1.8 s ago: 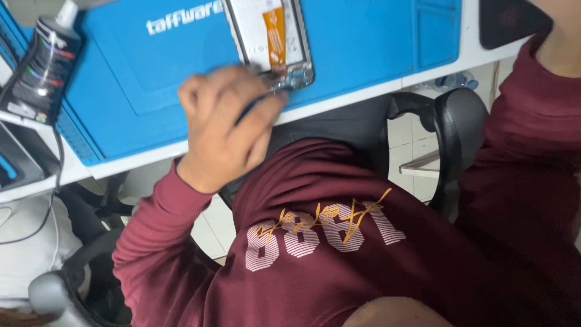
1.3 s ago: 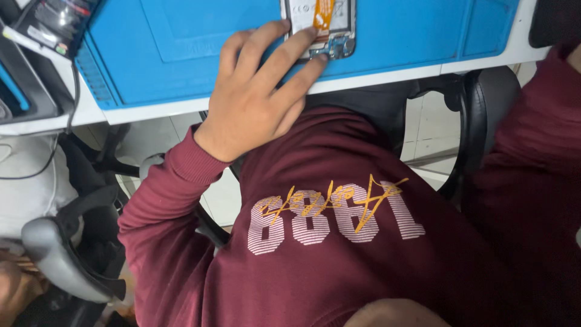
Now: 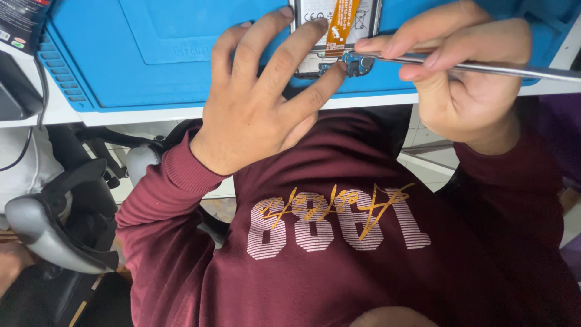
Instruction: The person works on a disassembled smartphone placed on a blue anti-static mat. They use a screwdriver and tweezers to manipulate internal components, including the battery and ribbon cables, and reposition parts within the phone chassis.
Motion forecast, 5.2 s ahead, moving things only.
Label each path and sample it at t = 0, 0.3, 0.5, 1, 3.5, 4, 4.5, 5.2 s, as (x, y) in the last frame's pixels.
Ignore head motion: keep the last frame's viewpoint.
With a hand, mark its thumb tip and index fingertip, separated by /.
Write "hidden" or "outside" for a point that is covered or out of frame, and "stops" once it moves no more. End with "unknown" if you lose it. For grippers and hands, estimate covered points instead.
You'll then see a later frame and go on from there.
metal tweezers: (477, 66) (477, 59) (478, 36) (414, 7) hidden (407, 0) outside outside
left hand: (302, 97)/(335, 68) (301, 99)/(333, 68) (301, 94)/(333, 64) (298, 94)/(331, 67) (303, 83)/(330, 63) (307, 83)/(330, 62) (305, 81)/(331, 61) (304, 82)/(337, 51)
right hand: (408, 45)/(431, 46) (406, 45)/(422, 50) (393, 33)/(407, 46) (398, 13)/(408, 16) unknown

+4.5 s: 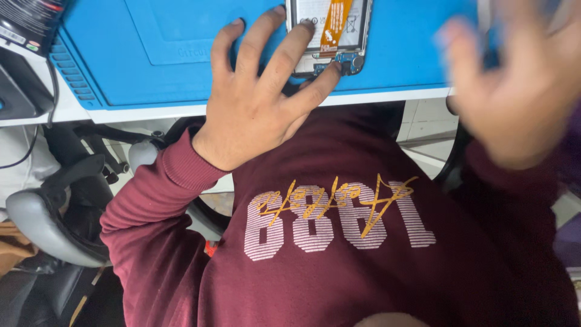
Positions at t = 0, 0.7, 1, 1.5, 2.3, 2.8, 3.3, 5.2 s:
disassembled smartphone with orange ribbon cable: (329, 20) (329, 20) (329, 20) (329, 20) (329, 20) (329, 20) (329, 20) outside
metal tweezers: (436, 5) outside stops
left hand: (305, 90)/(330, 71) (304, 90)/(337, 62) (303, 91)/(334, 64) (309, 91)/(344, 62) (291, 80)/(311, 45) (302, 90)/(331, 61) (311, 93)/(341, 61) unknown

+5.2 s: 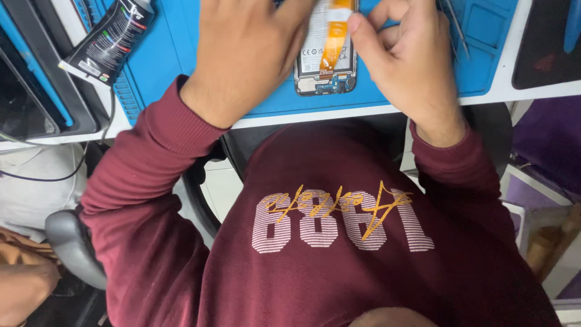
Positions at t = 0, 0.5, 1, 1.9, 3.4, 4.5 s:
disassembled smartphone with orange ribbon cable: (327, 33) (326, 31) (321, 32) (339, 25) stops
right hand: (357, 22)/(387, 1) (321, 98)/(358, 36) (324, 106)/(371, 26) (362, 29)/outside (364, 24)/outside (353, 15)/outside

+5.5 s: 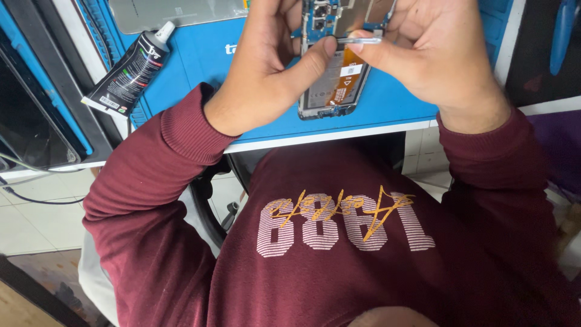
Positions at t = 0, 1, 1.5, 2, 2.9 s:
left hand: (329, 48)/outside (329, 42)/outside (328, 42)/outside (329, 44)/outside (329, 43)/(309, 6)
right hand: (360, 43)/(363, 20) (389, 47)/(376, 32) (377, 35)/(361, 12) (377, 34)/(374, 18) (370, 40)/(370, 32)

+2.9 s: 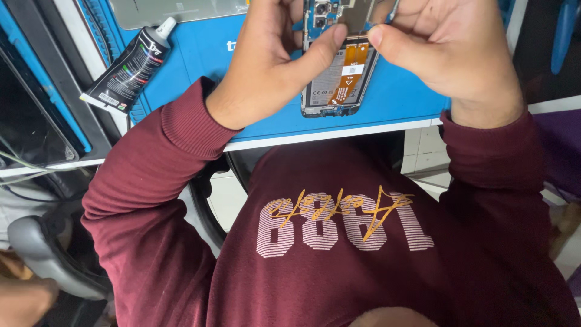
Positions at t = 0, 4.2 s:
disassembled smartphone with orange ribbon cable: (341, 49) (340, 67)
left hand: (332, 40)/(313, 3) (280, 82)/(287, 78)
right hand: (375, 37)/(374, 29) (367, 90)/(372, 80)

